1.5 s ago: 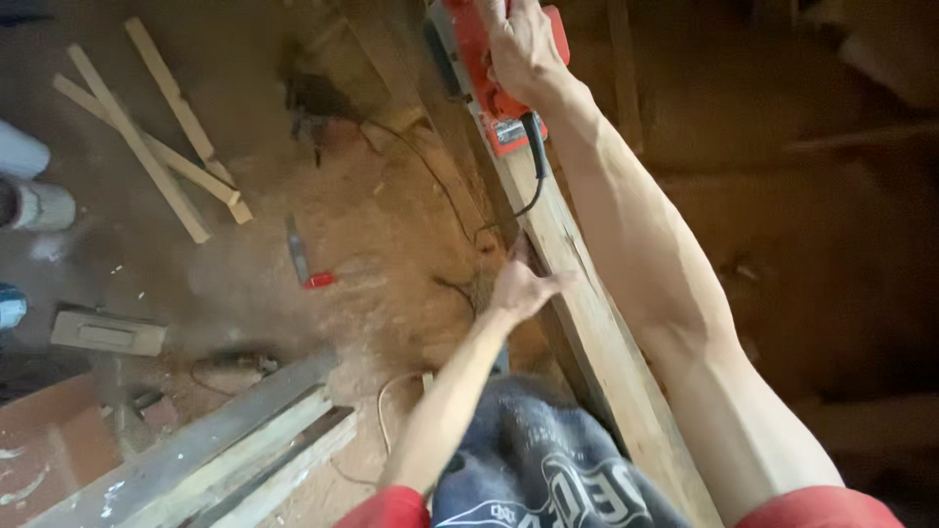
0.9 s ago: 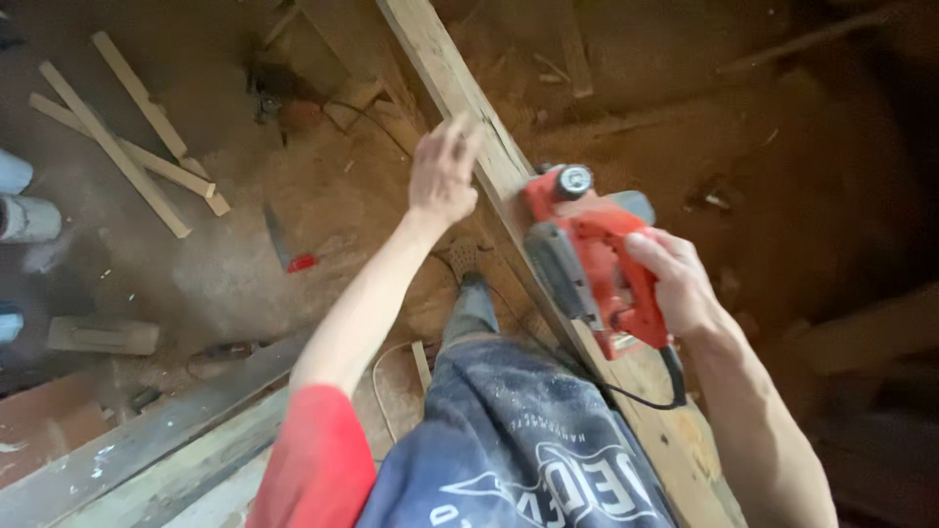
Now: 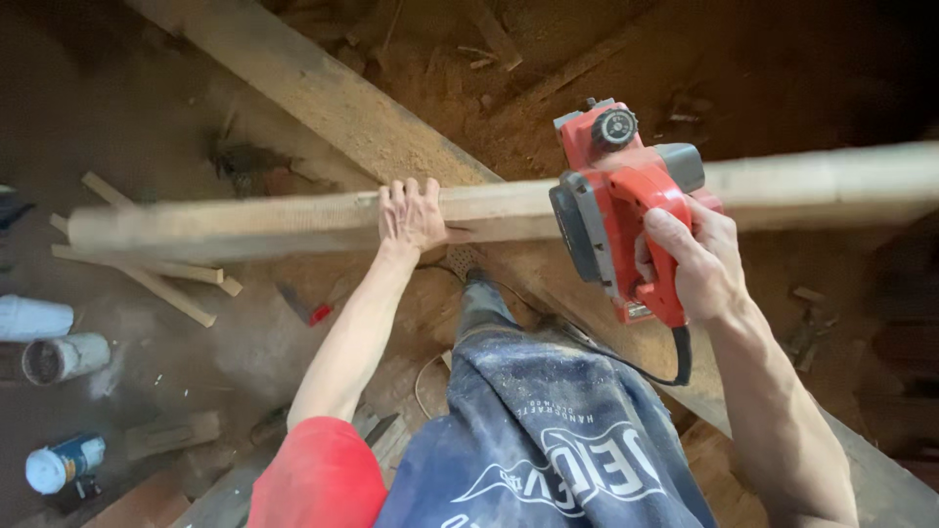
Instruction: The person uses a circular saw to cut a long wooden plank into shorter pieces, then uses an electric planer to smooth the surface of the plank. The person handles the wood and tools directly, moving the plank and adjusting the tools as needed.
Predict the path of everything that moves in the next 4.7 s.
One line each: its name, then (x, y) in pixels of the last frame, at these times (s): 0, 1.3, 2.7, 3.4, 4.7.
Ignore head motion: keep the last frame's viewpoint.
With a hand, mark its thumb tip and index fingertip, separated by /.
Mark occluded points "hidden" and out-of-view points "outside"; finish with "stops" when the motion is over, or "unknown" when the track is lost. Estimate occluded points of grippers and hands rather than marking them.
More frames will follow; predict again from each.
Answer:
red electric planer: (628, 214) (714, 391) (763, 411) (770, 394) outside
long pale wooden plank: (491, 213) (506, 333) outside (630, 466) (669, 374)
left hand: (468, 224)/(428, 189) (577, 477)/(516, 457) outside/(743, 527) outside/(724, 479) (738, 428)/(679, 405)
right hand: (654, 215)/(646, 245) (703, 367)/(694, 366) (749, 380)/(729, 377) (758, 374)/(736, 367) outside

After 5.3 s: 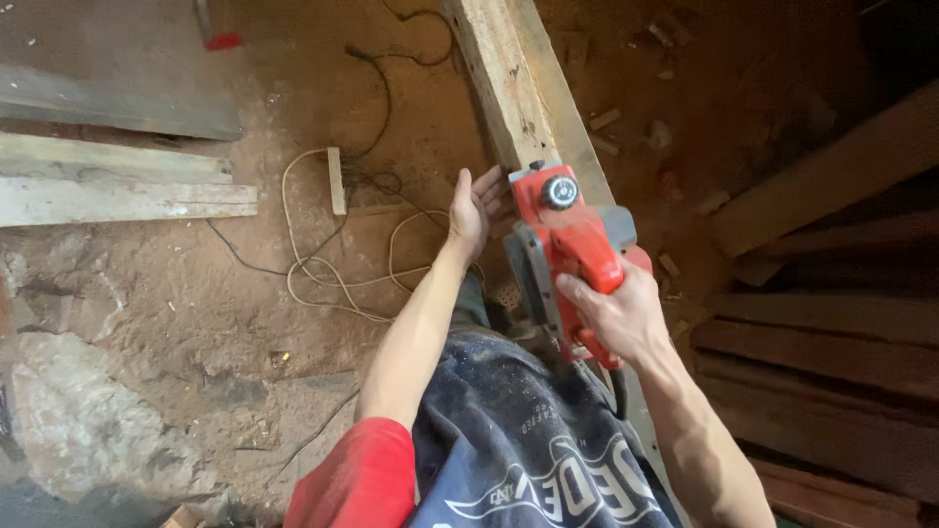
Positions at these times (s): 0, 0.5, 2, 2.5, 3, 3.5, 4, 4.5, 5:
red electric planer: (575, 267) (502, 33) hidden hidden outside (547, 114) outside outside outside
long pale wooden plank: (499, 73) (536, 158) (500, 27) (494, 1) (508, 31) outside outside outside outside
left hand: (463, 170)/(502, 167) (473, 175)/(512, 176) (505, 172)/(504, 171) (520, 78)/(482, 78) (504, 109)/(483, 127) (471, 195)/(463, 207) (513, 86)/(465, 44) outside outside
right hand: (562, 281)/(569, 265) outside unknown

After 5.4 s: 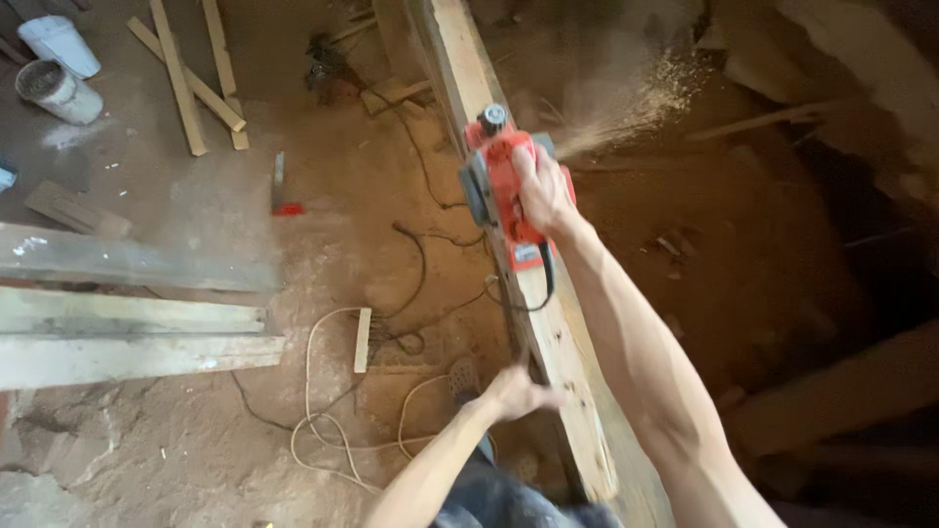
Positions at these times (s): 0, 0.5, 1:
red electric planer: (514, 188) (659, 480) (696, 523)
left hand: (563, 399)/(536, 350) (524, 417)/(528, 435) (543, 391)/(593, 401)
right hand: (519, 141)/(512, 142) (702, 456)/(668, 445) (691, 496)/(684, 510)

